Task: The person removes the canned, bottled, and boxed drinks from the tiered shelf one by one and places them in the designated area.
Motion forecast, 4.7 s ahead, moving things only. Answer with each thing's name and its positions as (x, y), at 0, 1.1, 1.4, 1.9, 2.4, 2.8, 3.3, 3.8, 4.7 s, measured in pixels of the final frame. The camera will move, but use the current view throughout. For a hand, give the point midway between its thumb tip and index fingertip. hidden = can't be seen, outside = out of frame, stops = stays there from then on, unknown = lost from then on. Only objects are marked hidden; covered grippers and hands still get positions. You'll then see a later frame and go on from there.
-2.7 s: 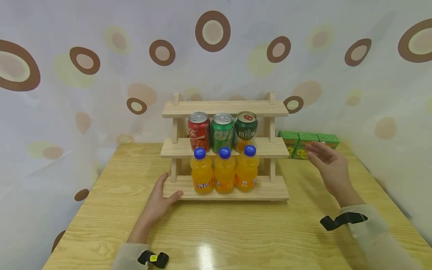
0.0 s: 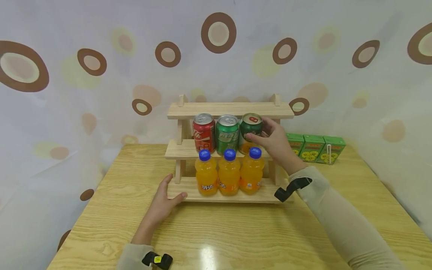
dark green and gold kvass can: (250, 133) (275, 136) (284, 138) (297, 139) (312, 142) (314, 149) (304, 154) (297, 157) (294, 157)
right hand: (253, 127) (278, 128) (288, 129) (300, 130) (315, 133) (316, 140) (308, 144) (302, 148) (298, 151)

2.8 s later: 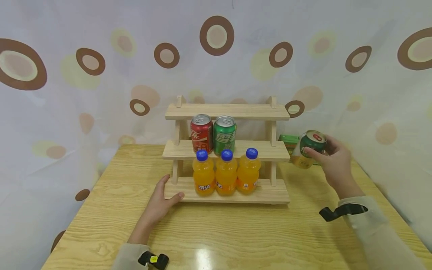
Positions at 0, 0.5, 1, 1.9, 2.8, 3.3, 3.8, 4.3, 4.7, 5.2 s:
dark green and gold kvass can: (308, 149) (299, 154) (293, 157) (289, 157) stops
right hand: (311, 141) (303, 146) (297, 149) (294, 152) (303, 153) (303, 152) (289, 146) (266, 137) (255, 133) (246, 125)

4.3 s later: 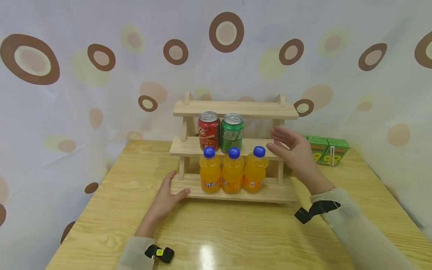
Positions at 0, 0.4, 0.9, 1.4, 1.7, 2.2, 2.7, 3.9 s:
green Sprite can: (232, 133) (232, 133) (232, 133) (232, 133) (232, 133) (232, 132) (236, 133) (260, 134)
right hand: (274, 136) (262, 132) (254, 123) (245, 119) (241, 118) (236, 121) (239, 121) (264, 124)

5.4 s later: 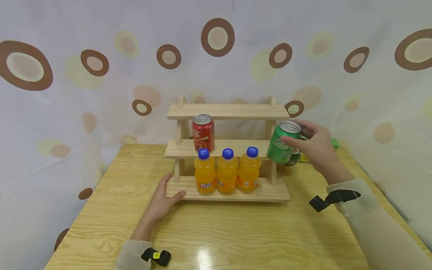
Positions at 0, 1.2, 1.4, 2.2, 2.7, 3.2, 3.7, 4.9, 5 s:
green Sprite can: (283, 142) (315, 156) (314, 159) (313, 161) (310, 160) (308, 159) (297, 157) stops
right hand: (287, 129) (320, 145) (320, 148) (315, 150) (313, 150) (313, 151) (323, 152) (291, 146) (286, 145)

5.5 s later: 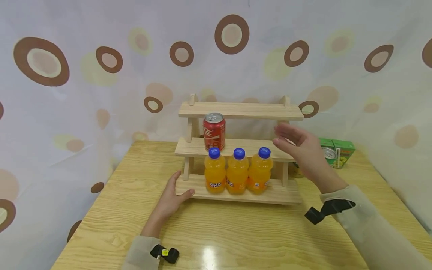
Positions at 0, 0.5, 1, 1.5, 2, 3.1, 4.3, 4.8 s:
red Coca-Cola can: (214, 131) (214, 131) (214, 131) (214, 131) (214, 131) (223, 129) (263, 133) (277, 137)
right hand: (278, 133) (255, 121) (236, 116) (225, 113) (219, 117) (225, 119) (263, 123) (277, 126)

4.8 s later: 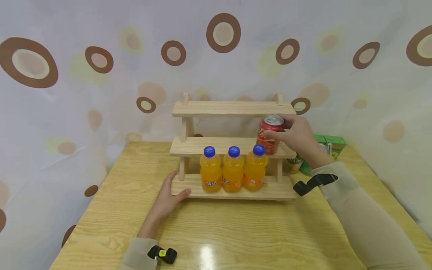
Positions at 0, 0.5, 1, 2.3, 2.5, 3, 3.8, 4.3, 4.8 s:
red Coca-Cola can: (270, 134) (288, 139) (312, 143) (341, 165) (340, 165) (337, 163) stops
right hand: (270, 124) (288, 128) (315, 131) (341, 155) (341, 155) (337, 153) (348, 152) (336, 155) (312, 160)

